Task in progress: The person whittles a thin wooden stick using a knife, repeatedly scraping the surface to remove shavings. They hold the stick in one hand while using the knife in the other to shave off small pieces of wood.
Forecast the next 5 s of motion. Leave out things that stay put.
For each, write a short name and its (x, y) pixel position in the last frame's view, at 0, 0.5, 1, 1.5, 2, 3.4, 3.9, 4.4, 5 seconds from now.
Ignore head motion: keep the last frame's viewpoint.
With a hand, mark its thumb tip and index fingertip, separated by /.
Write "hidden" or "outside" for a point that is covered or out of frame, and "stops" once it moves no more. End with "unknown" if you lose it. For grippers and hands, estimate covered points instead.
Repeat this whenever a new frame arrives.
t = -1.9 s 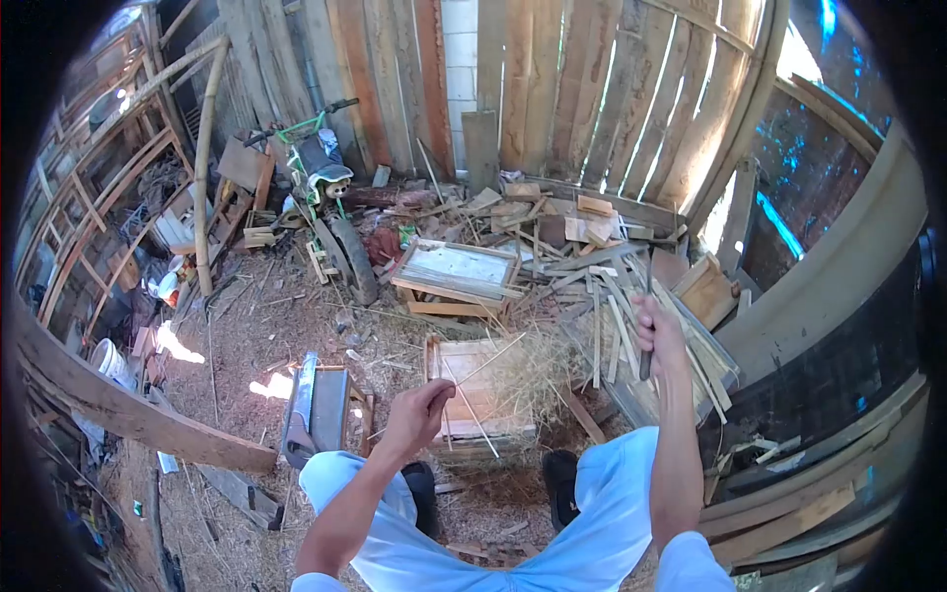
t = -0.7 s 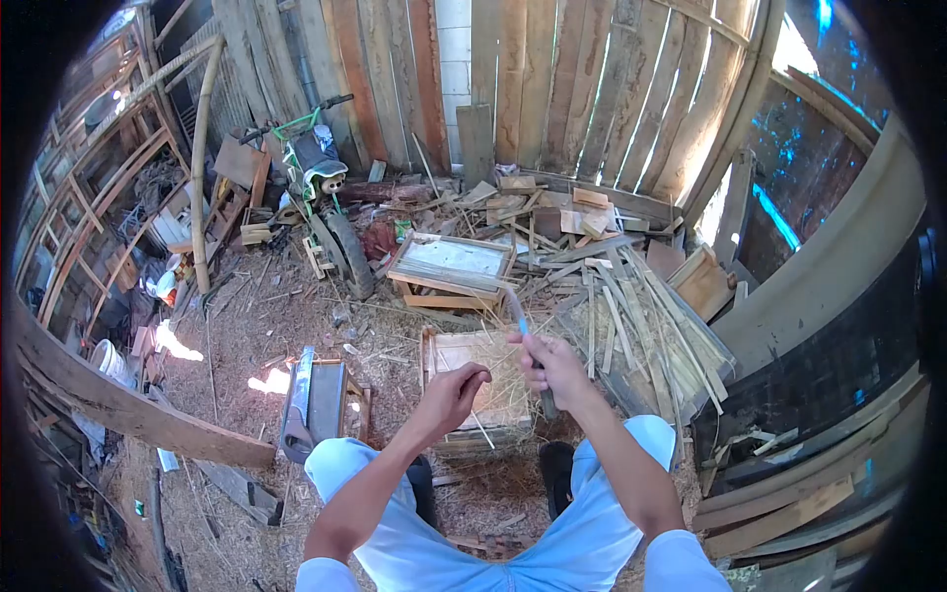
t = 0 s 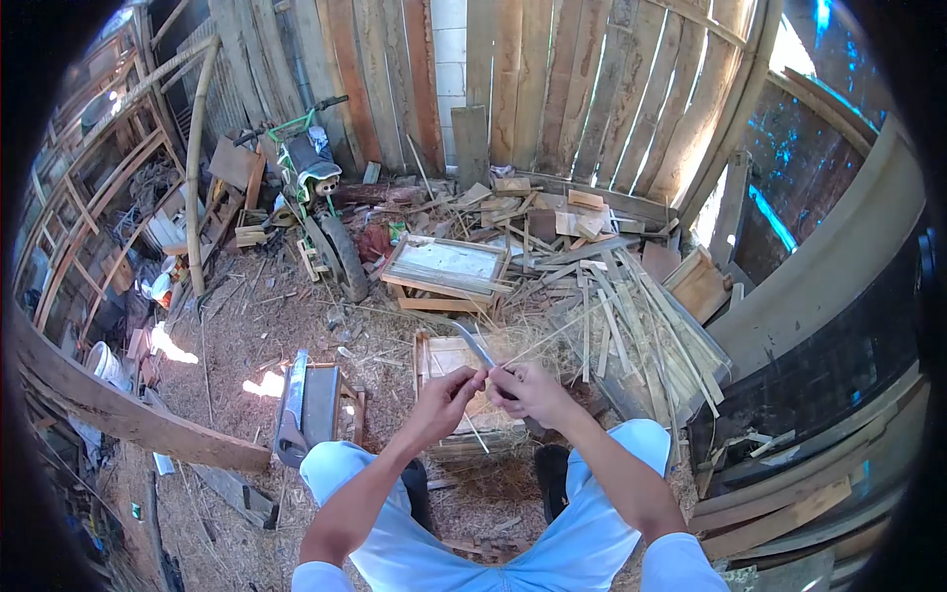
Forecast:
metal knife with dark handle: (496, 371) (498, 371) (553, 331) (582, 325) (502, 363) (547, 333) (500, 373) (549, 336) (509, 368)
thin pale wooden stick: (536, 345) (524, 343) (518, 348) (516, 365) (526, 351) (513, 364) (521, 359) stops
left hand: (478, 377)/(479, 382) (470, 381)/(474, 392) (464, 384)/(467, 396) (460, 393)/(461, 404) (480, 384)/(482, 383) (472, 391)/(476, 389) (473, 392)/(475, 392) stops
right hand: (494, 369)/(480, 379) (498, 375)/(484, 376) (553, 327)/(536, 326) (587, 312)/(565, 325) (502, 359)/(487, 371) (547, 328)/(531, 339) (501, 369)/(480, 375) (554, 329)/(539, 337) (507, 361)/(493, 373)

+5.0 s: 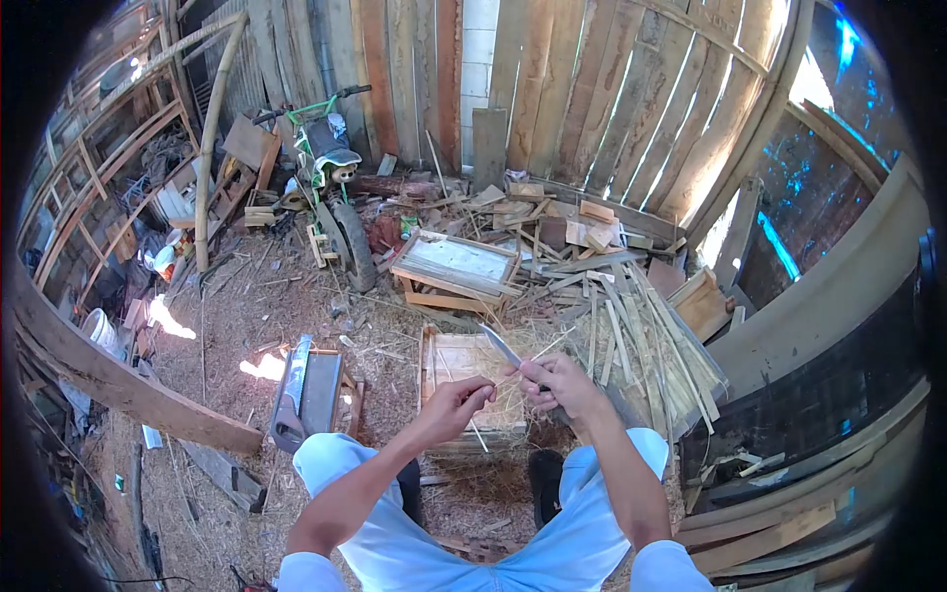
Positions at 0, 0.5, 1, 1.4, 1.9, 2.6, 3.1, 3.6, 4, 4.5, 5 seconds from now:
metal knife with dark handle: (524, 369) (565, 340) (521, 367) (563, 339) (549, 354) (523, 372) (512, 379) (509, 377) (509, 375) (514, 373) (566, 344)
right hand: (523, 361)/(507, 372) (568, 332)/(554, 344) (521, 362)/(505, 370) (567, 331)/(551, 339) (546, 345)/(528, 355) (528, 366)/(514, 375) (514, 374)/(500, 384) (507, 377)/(495, 385) (515, 368)/(497, 374) (517, 364)/(500, 371) (567, 331)/(551, 341)

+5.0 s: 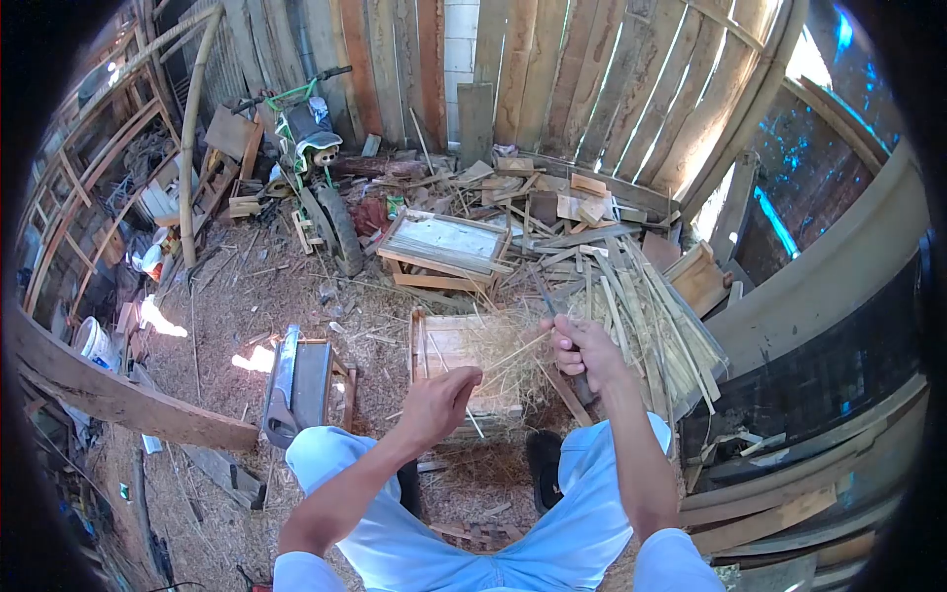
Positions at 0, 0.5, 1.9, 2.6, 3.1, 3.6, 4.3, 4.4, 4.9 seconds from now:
metal knife with dark handle: (561, 327) (538, 338) (551, 329) (509, 356) (491, 370) (505, 355) (526, 336) (545, 323) (604, 322)
thin pale wooden stick: (521, 349) (516, 346) (517, 345) (517, 347) (519, 344) (520, 339) (509, 351) (508, 350) (483, 331)
left hand: (473, 381)/(478, 374) (467, 380)/(472, 373) (466, 378)/(469, 372) (469, 378)/(471, 374) (472, 376)/(474, 382) (477, 373)/(478, 381) (465, 380)/(467, 382) (465, 376)/(467, 378) (439, 367)/(441, 366)
right hand: (561, 313)/(545, 324) (538, 323)/(520, 333) (550, 314)/(533, 323) (509, 351)/(490, 353) (493, 363)/(477, 371) (507, 350)/(494, 355) (527, 328)/(512, 337) (543, 312)/(528, 321) (606, 292)/(589, 293)

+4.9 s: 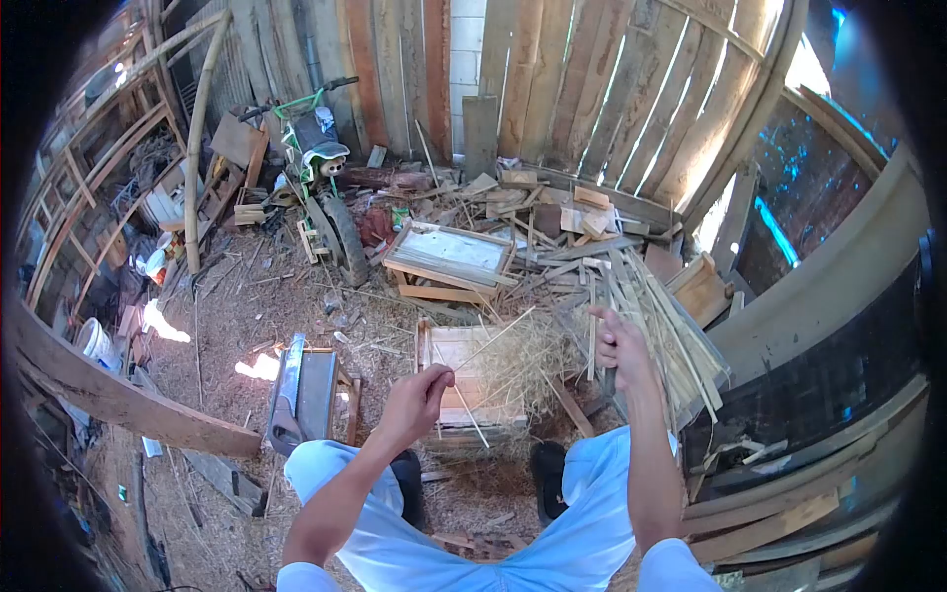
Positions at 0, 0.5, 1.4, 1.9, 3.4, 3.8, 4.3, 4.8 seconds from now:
metal knife with dark handle: (610, 333) (552, 335) (600, 319) (538, 347) (565, 352) (545, 342) (522, 345) (522, 327)
thin pale wooden stick: (491, 342) (504, 348) (501, 359) (519, 348) (461, 310) (449, 325) (464, 324) (468, 338)
left hand: (449, 377)/(450, 375) (460, 377)/(465, 372) (460, 390)/(463, 384) (472, 382)/(474, 384) (449, 338)/(457, 347) (453, 333)/(461, 336) (465, 342)/(468, 346) (469, 328)/(470, 325)
right hand: (611, 304)/(594, 304) (552, 326)/(535, 326) (586, 302)/(572, 305) (541, 339)/(521, 338) (553, 357)/(561, 333) (540, 344)/(537, 310) (516, 342)/(518, 340) (513, 335)/(514, 335)

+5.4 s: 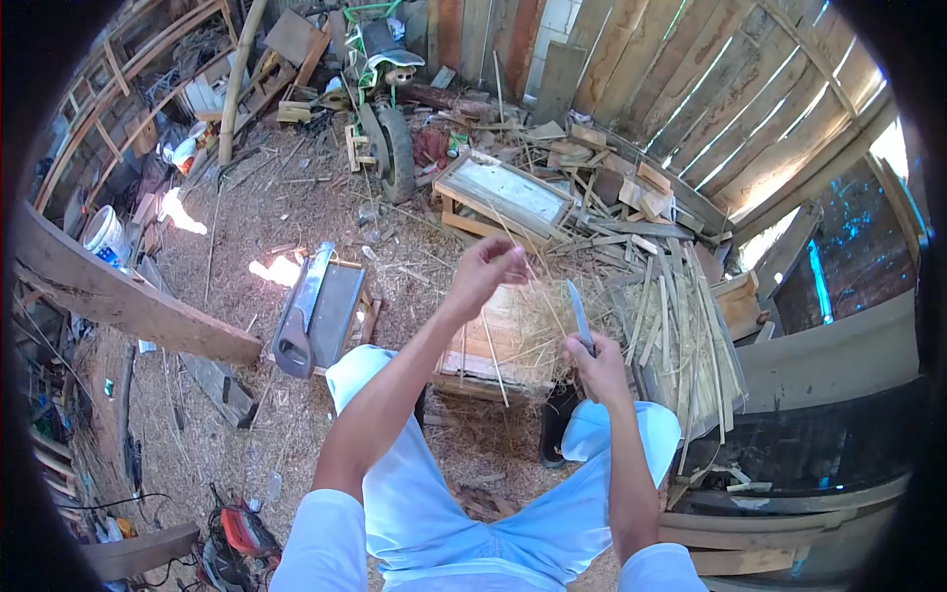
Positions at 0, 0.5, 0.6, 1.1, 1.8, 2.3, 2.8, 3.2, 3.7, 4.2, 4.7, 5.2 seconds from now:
metal knife with dark handle: (584, 333) (595, 334) (599, 329) (621, 320) (677, 322) (570, 347) (521, 428) (535, 421) (519, 425) (549, 410) (584, 395) (579, 390)
thin pale wooden stick: (536, 281) (514, 276) (517, 274) (531, 271) (582, 276) (588, 308) (572, 387) (581, 376) (577, 375) (583, 385) (559, 399) (549, 366)
left hand: (521, 245)/(520, 247) (448, 208)/(452, 205) (444, 204)/(448, 201) (446, 204)/(448, 200) (519, 303)/(522, 303) (533, 333)/(533, 332) (509, 425)/(519, 422) (514, 425)/(518, 421) (501, 434)/(504, 432) (502, 437)/(505, 442) (475, 449)/(474, 456) (476, 429)/(478, 438)
right hand: (567, 334)/(565, 339) (581, 334)/(579, 342) (584, 330)/(582, 340) (609, 316)/(600, 330) (692, 313)/(681, 296) (573, 346)/(569, 323) (523, 427)/(504, 420) (541, 420)/(529, 424) (524, 427)/(507, 425) (551, 411)/(531, 409) (585, 395)/(563, 389) (583, 391)/(570, 370)

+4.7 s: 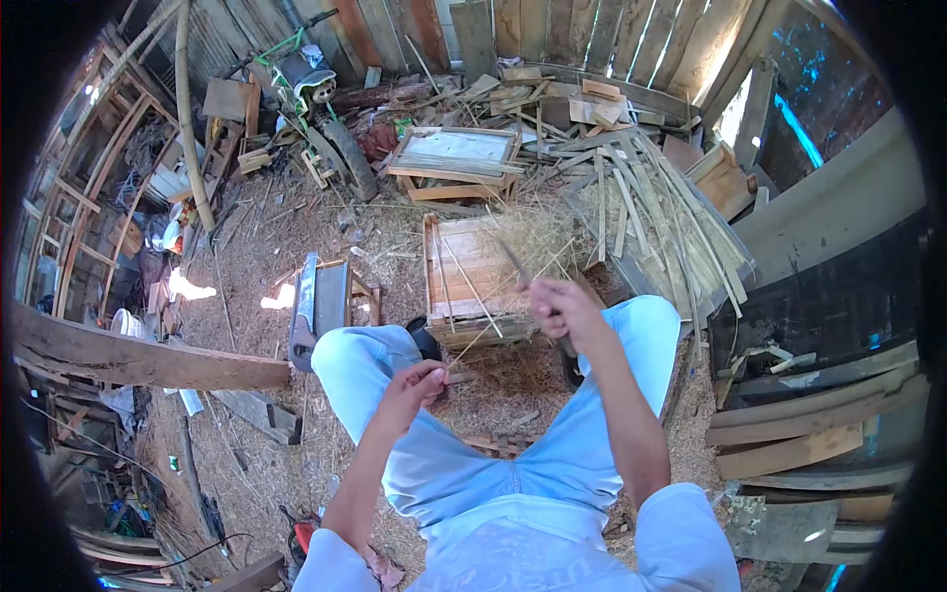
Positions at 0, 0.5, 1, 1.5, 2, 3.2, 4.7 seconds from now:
metal knife with dark handle: (533, 290) (524, 286) (535, 276) (494, 332) (510, 310) (535, 289) (511, 309)
thin pale wooden stick: (511, 302) (486, 272) (532, 288) (544, 271) (521, 284) (526, 306) (525, 289)
left hand: (443, 368)/(448, 378) (437, 349)/(445, 359) (466, 351)/(473, 360) (477, 346)/(484, 347) (465, 359)/(472, 366) (455, 377)/(459, 386) (460, 356)/(462, 369)
right hand: (532, 288)/(513, 291) (524, 284)/(511, 271) (539, 275)/(518, 281) (498, 331)/(485, 340) (513, 310)/(502, 315) (544, 280)/(530, 293) (512, 305)/(501, 319)

